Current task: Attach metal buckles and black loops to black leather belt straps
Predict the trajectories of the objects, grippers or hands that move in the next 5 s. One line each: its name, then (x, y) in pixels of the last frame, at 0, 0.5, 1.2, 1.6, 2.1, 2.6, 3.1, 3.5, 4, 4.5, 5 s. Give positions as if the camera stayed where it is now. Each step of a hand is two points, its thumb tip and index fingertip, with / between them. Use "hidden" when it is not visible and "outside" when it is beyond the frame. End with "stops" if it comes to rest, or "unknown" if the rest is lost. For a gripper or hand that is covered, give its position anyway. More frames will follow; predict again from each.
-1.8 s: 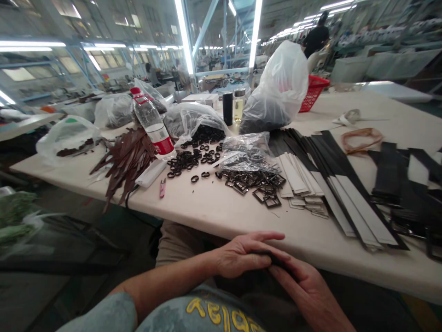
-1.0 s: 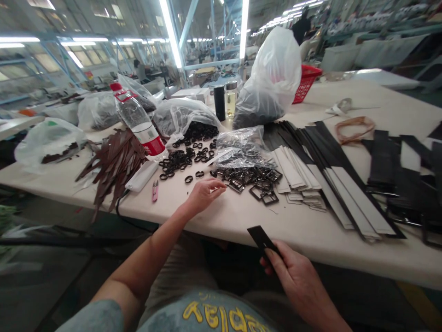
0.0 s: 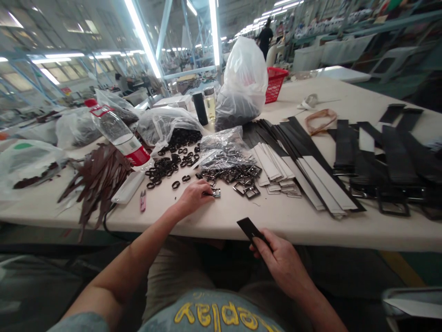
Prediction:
black leather belt strap: (252, 232) (255, 223) (247, 234) (242, 244) (237, 246) (243, 234) (238, 233) (233, 223) (233, 221) (238, 229) (234, 231)
metal buckle: (213, 193) (221, 198) (237, 233) (244, 246) (241, 248) (241, 233) (235, 228) (235, 231) (237, 227) (237, 229) (223, 233)
left hand: (212, 197)/(210, 197) (220, 191)/(218, 194) (240, 215)/(235, 220) (246, 228)/(242, 233) (245, 232)/(241, 234) (231, 212)/(240, 218) (232, 226)/(233, 226) (238, 232)/(238, 230) (240, 229)/(241, 225) (213, 228)/(243, 222) (226, 224)/(229, 206)
right hand: (254, 237)/(251, 242) (257, 226)/(252, 231) (249, 240)/(243, 245) (247, 251)/(238, 255) (242, 256)/(232, 257) (242, 239)/(239, 247) (243, 246)/(241, 251) (242, 243)/(240, 250) (241, 239)/(241, 247) (240, 233)/(243, 246) (237, 238)/(245, 254)

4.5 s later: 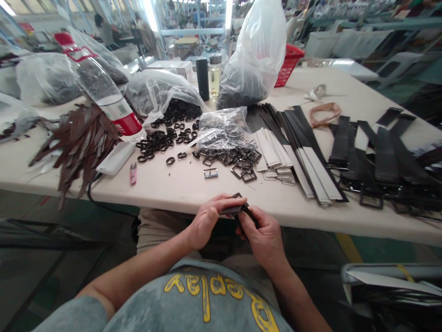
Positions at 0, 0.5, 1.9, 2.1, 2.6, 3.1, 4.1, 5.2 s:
black leather belt strap: (238, 208) (233, 210) (246, 163) (247, 160) (245, 160) (238, 166) (242, 168) (241, 172)
metal buckle: (242, 207) (229, 209) (244, 173) (245, 169) (246, 170) (239, 174) (242, 175) hidden
small black loop: (170, 160) (170, 160) (170, 160) (170, 160) (181, 163) (194, 166) (226, 181) (243, 185)
left hand: (216, 205)/(243, 202) (227, 202)/(229, 186) (243, 202)/(242, 205) (247, 200)/(247, 202) (185, 167)/(185, 167) (194, 166)/(191, 168) (230, 178)/(231, 175) (244, 188)/(241, 185)
right hand: (238, 212)/(239, 224) (235, 216)/(240, 231) (239, 191)/(229, 190) (244, 186)/(233, 188) (242, 186)/(237, 188) (236, 188)/(232, 193) (238, 188)/(232, 190) (237, 190)/(231, 195)

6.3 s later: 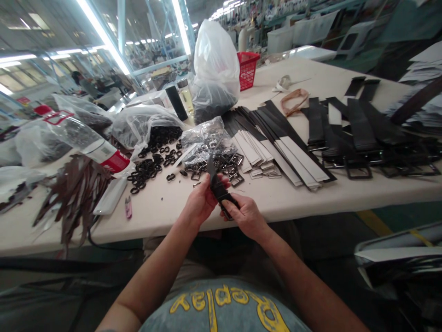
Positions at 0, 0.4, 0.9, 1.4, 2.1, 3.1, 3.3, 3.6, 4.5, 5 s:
black leather belt strap: (215, 181) (213, 176) (203, 172) (204, 174) (204, 178) (292, 122) (337, 122) stops
black leather belt strap: hidden hidden hidden hidden hidden hidden hidden (292, 141) (276, 136) (202, 205)
metal buckle: (219, 188) hidden hidden hidden (225, 194) (328, 173) (355, 167) hidden hidden hidden
left hand: (209, 173)/(219, 177) (219, 179)/(229, 184) (229, 188)/(236, 191) (233, 192)/(236, 186) (217, 189)/(220, 187) (214, 189)/(217, 179) (219, 191)/(220, 181) (221, 192)/(224, 183) (223, 191)/(230, 187) (159, 180)/(168, 179)
right hand: (222, 200)/(223, 208) (220, 198)/(222, 206) (220, 200)/(219, 207) (218, 202)/(220, 209) (221, 202)/(218, 195) (303, 135)/(305, 140) (346, 126)/(348, 135) (335, 126)/(342, 125) (282, 134)/(280, 137) (246, 204)/(252, 217)

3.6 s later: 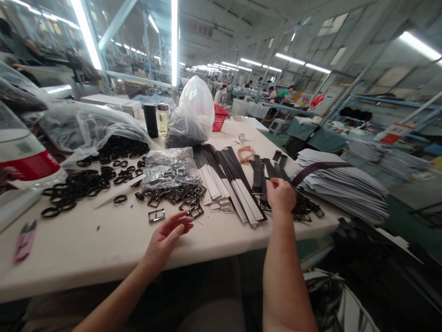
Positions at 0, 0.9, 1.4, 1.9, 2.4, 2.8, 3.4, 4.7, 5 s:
black leather belt strap: (243, 184) (235, 181) (161, 239) (167, 257) (172, 261) (180, 260) (194, 241) (189, 235) (182, 242)
small black loop: (120, 199) (120, 199) (120, 199) (120, 199) (120, 199) (120, 199) (120, 199) (170, 229) (172, 230)
left hand: (183, 224)/(186, 214) (186, 224)/(191, 219) (112, 205)/(123, 203) (153, 246)/(156, 227) (162, 252)/(169, 233) (176, 260)/(182, 255) (180, 274)/(184, 282) (171, 225)/(169, 224) (174, 223)/(173, 223)
right hand: (268, 182)/(271, 182) (239, 181)/(237, 181) (205, 239)/(208, 254) (170, 266)/(174, 242) (174, 262)/(175, 260) (182, 257)/(182, 264) (199, 242)/(199, 245) (194, 239)/(195, 241) (188, 247)/(188, 253)

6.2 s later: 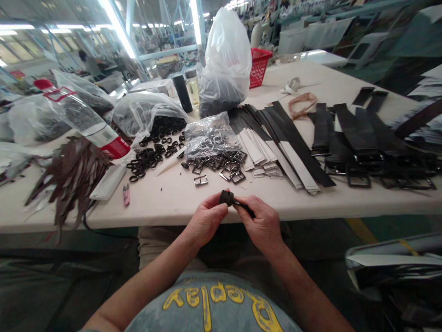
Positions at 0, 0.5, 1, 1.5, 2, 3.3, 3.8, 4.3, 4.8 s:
black leather belt strap: (235, 202) (240, 212) (231, 211) (231, 203) (241, 197) (232, 207) (225, 204) (223, 199) (224, 207)
metal buckle: (201, 181) (201, 181) (201, 181) (202, 178) (215, 187) (232, 203) (224, 198) (228, 202) (223, 203)
left hand: (230, 206)/(227, 192) (236, 211)/(244, 206) (226, 204)/(233, 202) (203, 183)/(207, 181) (212, 184)/(214, 187) (215, 196)/(227, 199) (221, 200)/(220, 197) (227, 206)/(227, 202) (219, 202)/(225, 198)
right hand: (238, 205)/(233, 201) (235, 218)/(230, 207) (229, 214)/(231, 223) (234, 207)/(234, 215) (243, 202)/(238, 203) (232, 211)/(229, 217) (233, 216)/(233, 223) (230, 215)/(231, 221) (221, 210)/(228, 224)

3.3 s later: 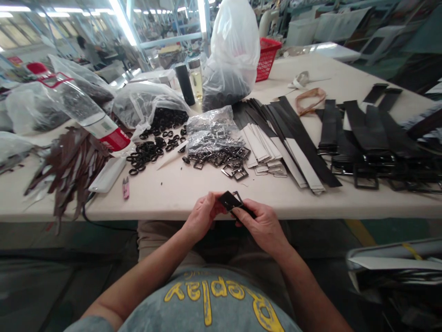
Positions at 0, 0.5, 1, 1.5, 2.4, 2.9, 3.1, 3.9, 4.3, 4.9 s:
black leather belt strap: (234, 204) (227, 201) (224, 196) (226, 204) (228, 209) (307, 174) (235, 154) (233, 160) (242, 158) (231, 158)
metal buckle: (233, 200) (225, 195) (229, 199) (223, 201) hidden hidden (219, 175) (234, 170) (242, 167) (231, 169)
small black loop: (186, 160) (186, 160) (186, 160) (186, 160) (186, 160) (186, 160) (186, 160) (186, 160) (186, 160) (197, 167)
left hand: (217, 193)/(229, 196) (223, 197)/(221, 193) (229, 204)/(229, 199) (221, 199)/(227, 195) (218, 203)/(218, 206) (221, 216)/(226, 220) (219, 202)/(222, 201) (238, 196)/(238, 196) (198, 169)/(200, 170) (200, 172)/(197, 174)
right hand: (233, 209)/(230, 214) (235, 214)/(234, 220) (232, 212)/(232, 219) (223, 208)/(230, 221) (231, 215)/(249, 228) (235, 193)/(234, 204) (235, 180)/(228, 177) (232, 183)/(227, 185) (239, 178)/(235, 180) (229, 185)/(229, 191)

